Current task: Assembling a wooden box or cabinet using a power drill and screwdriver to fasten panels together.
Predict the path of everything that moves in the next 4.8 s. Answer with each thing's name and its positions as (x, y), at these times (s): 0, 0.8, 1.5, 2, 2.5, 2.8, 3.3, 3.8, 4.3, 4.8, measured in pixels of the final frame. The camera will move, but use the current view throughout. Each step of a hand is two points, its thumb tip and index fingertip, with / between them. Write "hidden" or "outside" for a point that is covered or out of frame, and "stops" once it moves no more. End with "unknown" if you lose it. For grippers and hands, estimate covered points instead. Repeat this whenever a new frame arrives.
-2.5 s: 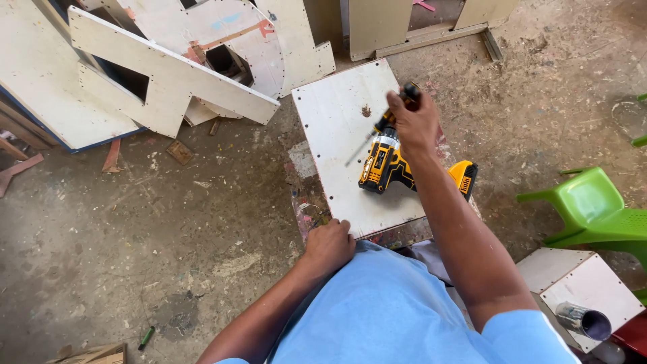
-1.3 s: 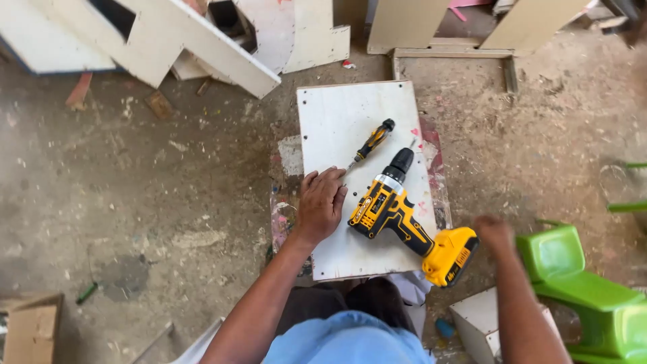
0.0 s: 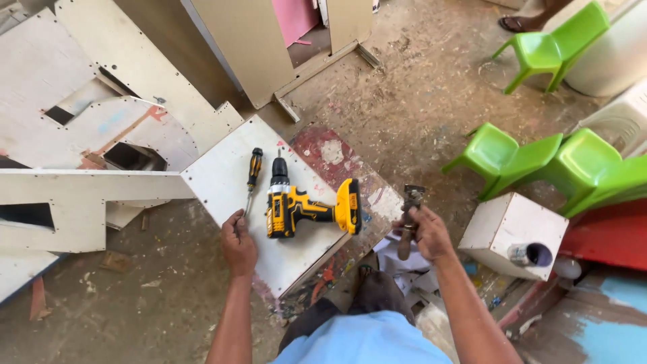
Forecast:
putty knife with wooden handle: (408, 220) (302, 320) (302, 328) (313, 325) (323, 323) (322, 347) (308, 319) (305, 323) (281, 289) (293, 290)
white wooden box with open side: (265, 202) (255, 212) (261, 220) (252, 229) (250, 227) (257, 223) (261, 224) (266, 223) (258, 229) (261, 223)
left hand: (238, 218)/(240, 213) (249, 266)/(258, 266) (256, 255)/(268, 258) (248, 259)/(261, 262) (250, 256)/(262, 262) (256, 252)/(266, 259) (256, 254)/(265, 257) (262, 251)/(269, 256) (253, 256)/(260, 259) (258, 255)/(267, 259)
right hand: (409, 213)/(407, 211) (280, 287)/(287, 294) (279, 293)/(284, 305) (272, 290)/(289, 284) (289, 287)/(301, 286) (282, 295)/(288, 295) (281, 297)/(293, 305) (276, 300)/(290, 301) (274, 294)/(283, 294) (293, 303)/(306, 301)

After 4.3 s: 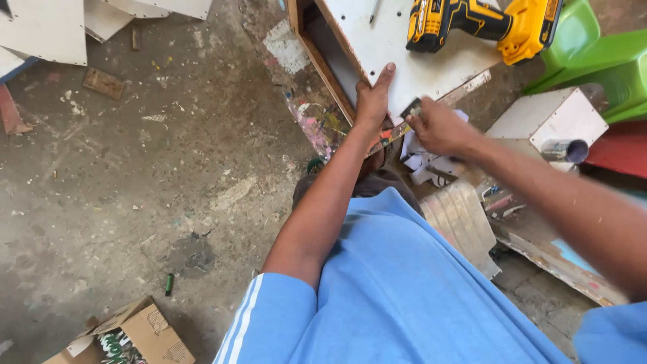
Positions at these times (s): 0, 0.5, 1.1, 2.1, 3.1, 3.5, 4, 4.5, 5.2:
yellow and black cordless drill: (465, 16) (465, 16) (465, 16) (465, 16) (465, 16) (465, 16) (465, 16) (461, 13) (492, 185)
putty knife with wooden handle: (417, 113) (430, 117) (471, 116) (443, 145) (459, 150) (448, 100) (386, 13) (390, 38) (390, 38)
white wooden box with open side: (389, 35) (395, 28) (392, 22) (394, 22) (390, 11) (395, 3) stops
left hand: (389, 66)/(363, 84) (399, 66)/(372, 86) (395, 63)/(367, 86) (399, 63)/(376, 85) (409, 79)/(370, 89) (365, 103)/(364, 98) (318, 146)/(319, 139) (320, 130)/(324, 126) (385, 132)/(383, 130)
right hand: (407, 117)/(415, 120) (432, 130)/(440, 131) (432, 127)/(434, 121) (410, 117)/(420, 121) (452, 107)/(440, 127) (441, 103)/(436, 80) (403, 18)/outside (461, 37)/outside (473, 203)/(481, 184)

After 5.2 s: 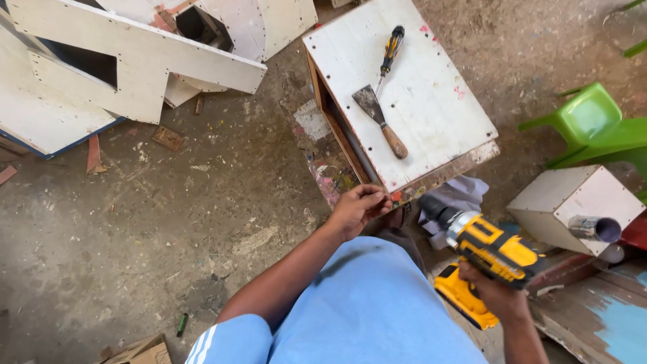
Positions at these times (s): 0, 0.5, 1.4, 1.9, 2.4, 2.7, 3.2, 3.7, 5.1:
yellow and black cordless drill: (483, 253) (469, 259) (480, 250) (491, 225) (483, 211) (454, 185) (455, 176) (451, 174) (447, 171)
small dark screw: hidden (389, 199) (403, 184) (397, 187) (396, 187) (391, 188) hidden hidden hidden
left hand: (381, 195)/(380, 193) (385, 198)/(385, 194) (397, 179)/(393, 178) (388, 160)/(371, 158) (394, 162)/(368, 157) (386, 139)/(366, 152) stops
right hand: (464, 269)/(471, 250) (449, 276)/(451, 263) (453, 261)/(456, 251) (472, 248)/(471, 238) (469, 235)/(461, 212) (460, 220)/(458, 198) (461, 208)/(456, 191) stops

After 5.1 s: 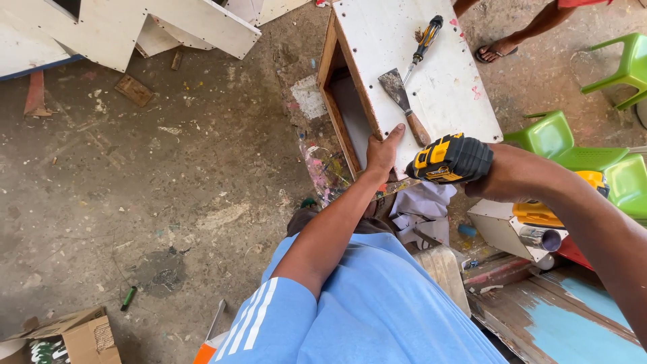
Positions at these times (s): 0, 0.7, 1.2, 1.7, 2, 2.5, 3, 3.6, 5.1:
yellow and black cordless drill: (457, 164) (453, 161) (454, 161) (455, 161) (452, 162) (453, 162) (454, 163) (455, 162) (504, 157)
left hand: (404, 123)/(373, 135) (403, 124)/(371, 134) (403, 124)/(372, 135) (402, 125)/(380, 134) (400, 126)/(377, 136) (403, 125)/(372, 135) (402, 124)/(372, 135) (400, 123)/(370, 135) (403, 145)/(366, 134)
right hand: (472, 195)/(469, 179) (470, 191)/(466, 179) (470, 191)/(466, 179) (475, 192)/(469, 179) (471, 191)/(467, 176) (475, 188)/(464, 172) (476, 189)/(463, 171) (476, 188)/(456, 167) (502, 186)/(497, 169)

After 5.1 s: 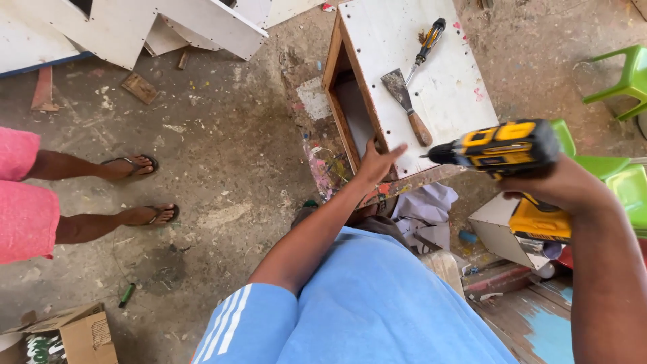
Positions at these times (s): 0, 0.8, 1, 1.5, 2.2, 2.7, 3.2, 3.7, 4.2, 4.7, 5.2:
black and yellow screwdriver: (425, 51) (425, 51) (425, 51) (436, 41) (474, 155) (458, 158) (432, 166) (434, 164) (436, 162) (438, 160) (438, 155)
yellow and black cordless drill: (505, 158) (471, 98) (477, 101) stops
white wooden box with open side: (412, 85) (422, 75) (426, 73) (424, 74) (421, 81) stops
left hand: (406, 145)/(370, 134) (410, 172)/(374, 136) (411, 171)/(376, 135) (413, 169)/(381, 137) (398, 164)/(381, 137) (398, 165)/(380, 136) (398, 167)/(383, 135) (438, 174)/(428, 180) (445, 193)/(428, 184) (453, 170)/(454, 145) (461, 161)/(456, 153)
right hand: (503, 186)/(498, 170) (474, 120)/(472, 76) (470, 74)/(475, 52) (462, 33)/(446, 26) (489, 164)/(475, 152) (472, 165)/(459, 154) (447, 171)/(439, 160) (442, 182)/(443, 172) (439, 188)/(440, 170) (439, 166)/(447, 151) (461, 158)/(461, 153)

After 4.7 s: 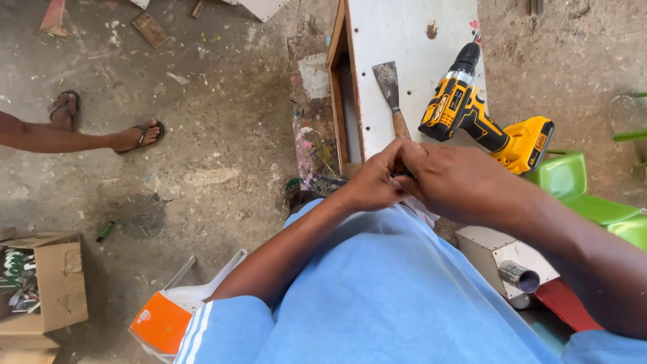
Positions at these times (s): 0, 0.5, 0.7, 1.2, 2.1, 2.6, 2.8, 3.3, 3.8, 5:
black and yellow screwdriver: (400, 170) (403, 164) (403, 163) (399, 171) (401, 172) (396, 168) (400, 166) (407, 180) (529, 98) (625, 123)
left hand: (415, 185)/(421, 158) (425, 177)/(423, 166) (425, 181)/(422, 175) (420, 173)/(407, 175) (424, 194)/(421, 177) (412, 178)/(402, 180) (418, 184)/(405, 183) (416, 198)/(417, 182) (379, 170)/(360, 134) (357, 115)/(353, 114)
right hand: (395, 178)/(411, 162) (421, 174)/(423, 168) (412, 176)/(424, 168) (396, 184)/(419, 174) (404, 194)/(420, 173) (389, 188)/(417, 173) (392, 181)/(420, 172) (391, 185)/(408, 177) (602, 106)/(593, 95) (620, 147)/(603, 115)

